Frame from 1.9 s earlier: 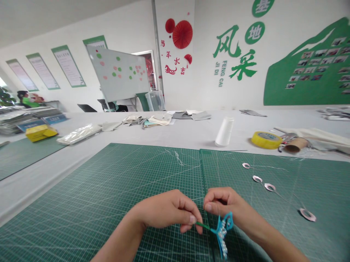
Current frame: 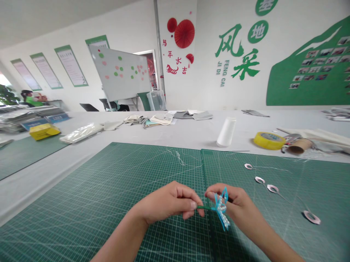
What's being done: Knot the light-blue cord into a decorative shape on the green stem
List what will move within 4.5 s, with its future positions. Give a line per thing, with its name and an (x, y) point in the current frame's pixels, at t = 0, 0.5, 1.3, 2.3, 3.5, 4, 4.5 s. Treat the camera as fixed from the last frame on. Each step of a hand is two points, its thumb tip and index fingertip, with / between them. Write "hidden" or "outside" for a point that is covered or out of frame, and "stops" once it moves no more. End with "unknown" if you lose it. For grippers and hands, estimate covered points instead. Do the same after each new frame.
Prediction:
light-blue beaded cord ornament on green stem: (218, 209) (219, 235) (201, 173) (220, 235) (199, 177) (197, 172) (197, 172)
left hand: (201, 207)/(206, 218) (195, 224)/(206, 239) (190, 183)/(193, 187) (196, 224)/(206, 239) (195, 184)/(194, 191) (194, 177)/(193, 184) (193, 176)/(194, 183)
right hand: (207, 194)/(208, 203) (208, 194)/(209, 204) (204, 199)/(203, 209) (207, 198)/(209, 209) (202, 204)/(203, 216) (219, 190)/(220, 198) (262, 169)/(257, 173)

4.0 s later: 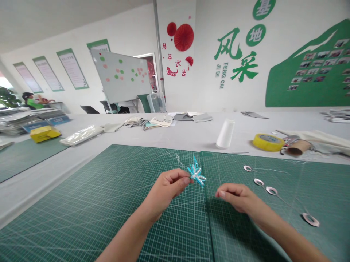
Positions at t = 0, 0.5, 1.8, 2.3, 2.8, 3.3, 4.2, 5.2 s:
light-blue beaded cord ornament on green stem: (195, 175) (195, 174) (203, 183) (205, 185) (208, 191) (211, 201) (215, 255) (204, 218)
left hand: (191, 179)/(191, 186) (190, 179)/(192, 185) (198, 189)/(201, 191) (198, 191)/(196, 195) (201, 197)/(199, 200) (201, 206)/(198, 209) (198, 251)/(199, 254) (190, 216)/(192, 227)
right hand: (217, 191)/(218, 200) (260, 171)/(255, 175) (202, 192)/(204, 201) (201, 192)/(203, 201) (202, 192)/(202, 201) (196, 202)/(201, 204) (199, 234)/(203, 246) (201, 207)/(201, 215)

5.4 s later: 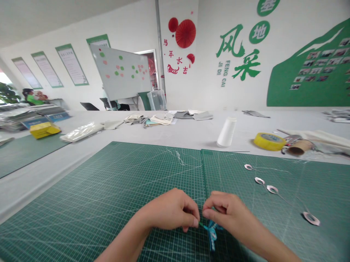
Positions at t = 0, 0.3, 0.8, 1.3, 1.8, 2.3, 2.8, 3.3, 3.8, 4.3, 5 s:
light-blue beaded cord ornament on green stem: (211, 230) (220, 243) (215, 201) (210, 190) (204, 184) (204, 182) (203, 182) (202, 180) (203, 181) (203, 180) (206, 186)
left hand: (195, 226)/(199, 232) (202, 235)/(208, 240) (202, 203)/(204, 210) (200, 196)/(199, 202) (196, 190)/(198, 193) (196, 190)/(198, 193) (196, 187)/(196, 190) (195, 187)/(196, 190) (196, 187)/(196, 189) (195, 187)/(196, 188) (198, 192)/(195, 196)
right hand: (204, 212)/(206, 221) (202, 223)/(210, 228) (205, 204)/(208, 208) (204, 199)/(208, 209) (202, 203)/(198, 189) (201, 202)/(194, 193) (200, 200)/(197, 205) (203, 194)/(197, 199) (199, 199)/(198, 212) (200, 198)/(199, 210) (201, 198)/(203, 211)

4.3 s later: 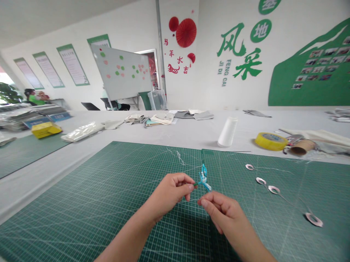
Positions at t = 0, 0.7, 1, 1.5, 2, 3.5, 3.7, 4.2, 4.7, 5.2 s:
light-blue beaded cord ornament on green stem: (203, 180) (207, 186) (213, 199) (221, 238) (222, 247) (220, 252) (217, 243) (204, 192) (203, 183) (206, 185)
left hand: (196, 187)/(196, 188) (198, 192)/(195, 196) (202, 203)/(200, 206) (205, 235)/(210, 237) (206, 240)/(214, 244) (203, 244)/(214, 248) (200, 236)/(209, 241) (194, 197)/(196, 202) (195, 188)/(194, 191) (197, 191)/(194, 195)
right hand: (200, 198)/(200, 210) (201, 198)/(204, 211) (203, 198)/(204, 205) (205, 199)/(205, 206) (208, 193)/(202, 192) (207, 219)/(213, 228) (206, 207)/(214, 217) (207, 210)/(207, 219) (205, 205)/(207, 218) (203, 200)/(204, 213)

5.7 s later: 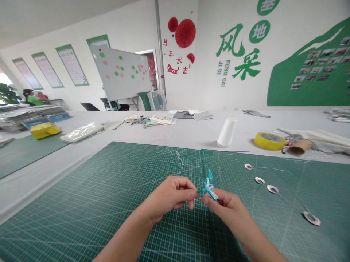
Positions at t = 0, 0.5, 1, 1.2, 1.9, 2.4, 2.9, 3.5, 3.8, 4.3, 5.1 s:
light-blue beaded cord ornament on green stem: (208, 188) (212, 197) (218, 224) (219, 234) (208, 202) (203, 186) (202, 181) (203, 181) (208, 186) (216, 205) (218, 240)
left hand: (199, 194)/(196, 199) (202, 200)/(200, 205) (205, 222)/(206, 228) (203, 229)/(204, 235) (192, 207)/(194, 217) (193, 190)/(193, 198) (194, 188)/(194, 195) (196, 186)/(193, 189) (199, 192)/(195, 196) (204, 207)/(201, 211) (203, 235)/(201, 241)
right hand: (201, 198)/(203, 207) (202, 200)/(204, 208) (203, 198)/(204, 205) (204, 200)/(205, 208) (205, 204)/(204, 213) (204, 204)/(201, 212) (204, 202)/(202, 210) (204, 200)/(203, 212) (203, 199)/(207, 213) (203, 201)/(206, 208) (204, 212)/(211, 223)

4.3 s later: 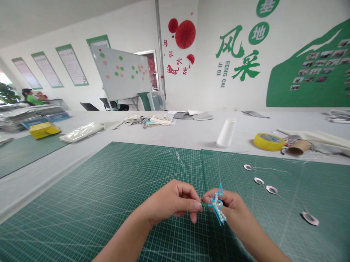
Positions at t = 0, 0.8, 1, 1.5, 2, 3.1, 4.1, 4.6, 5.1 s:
light-blue beaded cord ornament on green stem: (215, 205) (217, 240) (216, 237) (207, 199) (204, 181) (221, 231) (207, 199) (204, 185) (203, 180)
left hand: (203, 207)/(200, 211) (203, 235)/(200, 240) (200, 231)/(200, 239) (195, 205)/(195, 212) (196, 190)/(192, 191) (203, 227)/(204, 229) (194, 206)/(195, 211) (194, 192)/(194, 195) (193, 187)/(191, 189)
right hand: (203, 201)/(205, 208) (203, 211)/(211, 223) (203, 209)/(207, 222) (206, 207)/(202, 213) (206, 207)/(202, 216) (203, 205)/(204, 212) (207, 206)/(204, 211) (206, 207)/(204, 216) (203, 202)/(204, 213)

